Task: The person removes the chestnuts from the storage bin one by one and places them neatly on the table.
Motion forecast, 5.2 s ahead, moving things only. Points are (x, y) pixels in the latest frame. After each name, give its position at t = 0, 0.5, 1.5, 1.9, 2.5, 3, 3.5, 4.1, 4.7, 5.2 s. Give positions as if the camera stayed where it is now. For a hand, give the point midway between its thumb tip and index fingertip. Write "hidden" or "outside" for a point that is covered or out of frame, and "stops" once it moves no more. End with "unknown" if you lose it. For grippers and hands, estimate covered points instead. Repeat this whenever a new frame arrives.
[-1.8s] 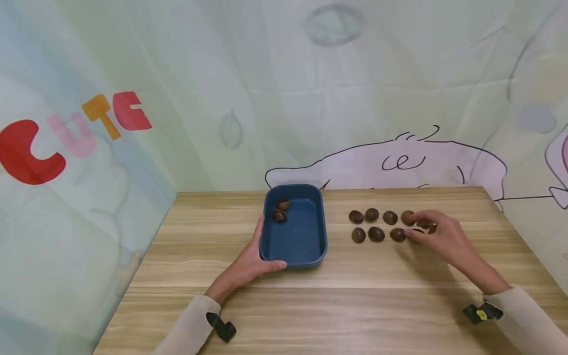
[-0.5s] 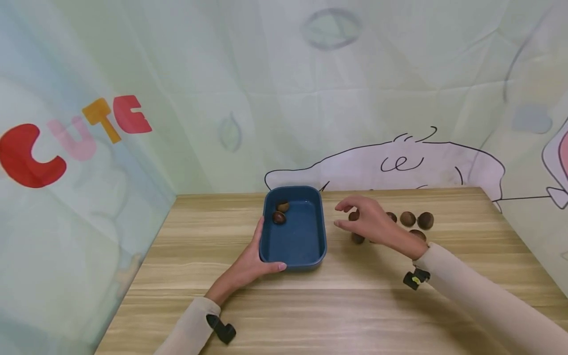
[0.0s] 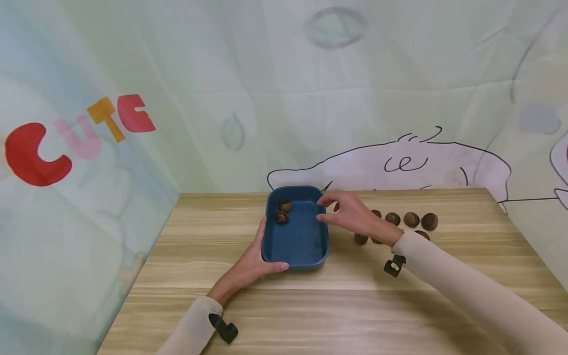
dark brown chestnut: (281, 218) (281, 218) (281, 218) (279, 217) (281, 221) (291, 222) (307, 225) (320, 224) (339, 215) (354, 213)
right hand: (306, 211) (288, 211) (271, 218) (270, 221) (271, 224) (280, 223) (295, 226) (307, 225) (326, 217) (341, 215)

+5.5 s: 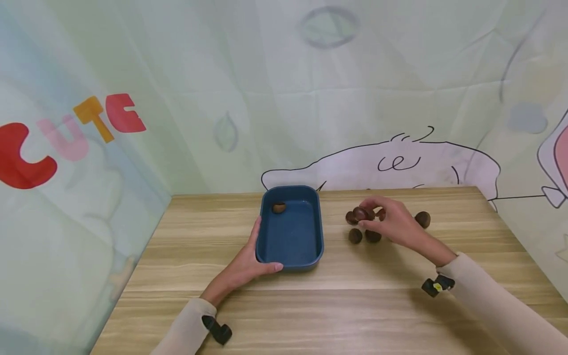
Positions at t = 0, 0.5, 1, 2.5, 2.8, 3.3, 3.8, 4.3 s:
dark brown chestnut: (360, 213) (383, 218) (399, 224) (424, 230) (428, 232) (431, 234) stops
right hand: (347, 215) (369, 219) (383, 223) (409, 230) (413, 231) stops

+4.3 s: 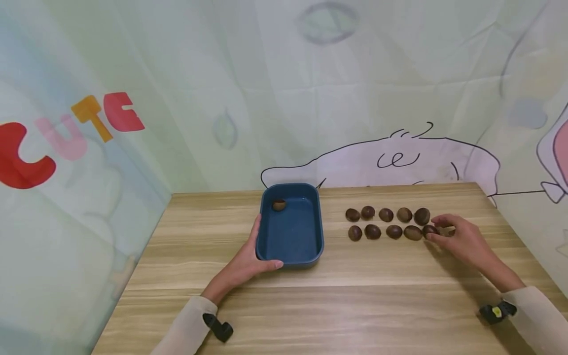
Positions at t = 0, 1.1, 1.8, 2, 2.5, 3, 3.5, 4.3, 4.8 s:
right hand: (415, 227) (375, 215) (341, 208) (331, 208) (312, 206) (299, 206) (288, 208) (276, 209) (269, 209)

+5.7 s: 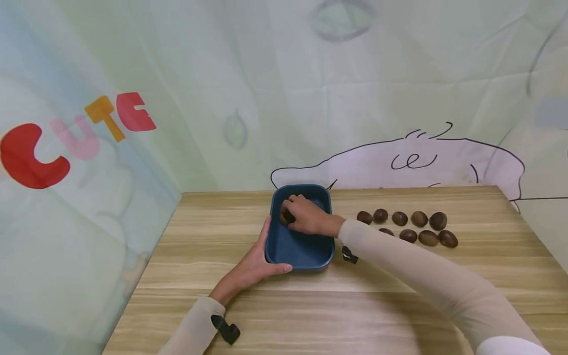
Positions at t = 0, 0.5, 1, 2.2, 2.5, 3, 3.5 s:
brown chestnut with tan base: (288, 217) (287, 221) (299, 223) (335, 238) (344, 241) (359, 249) (367, 256)
right hand: (274, 218) (273, 222) (286, 224) (323, 238) (331, 240) (346, 247) (355, 254)

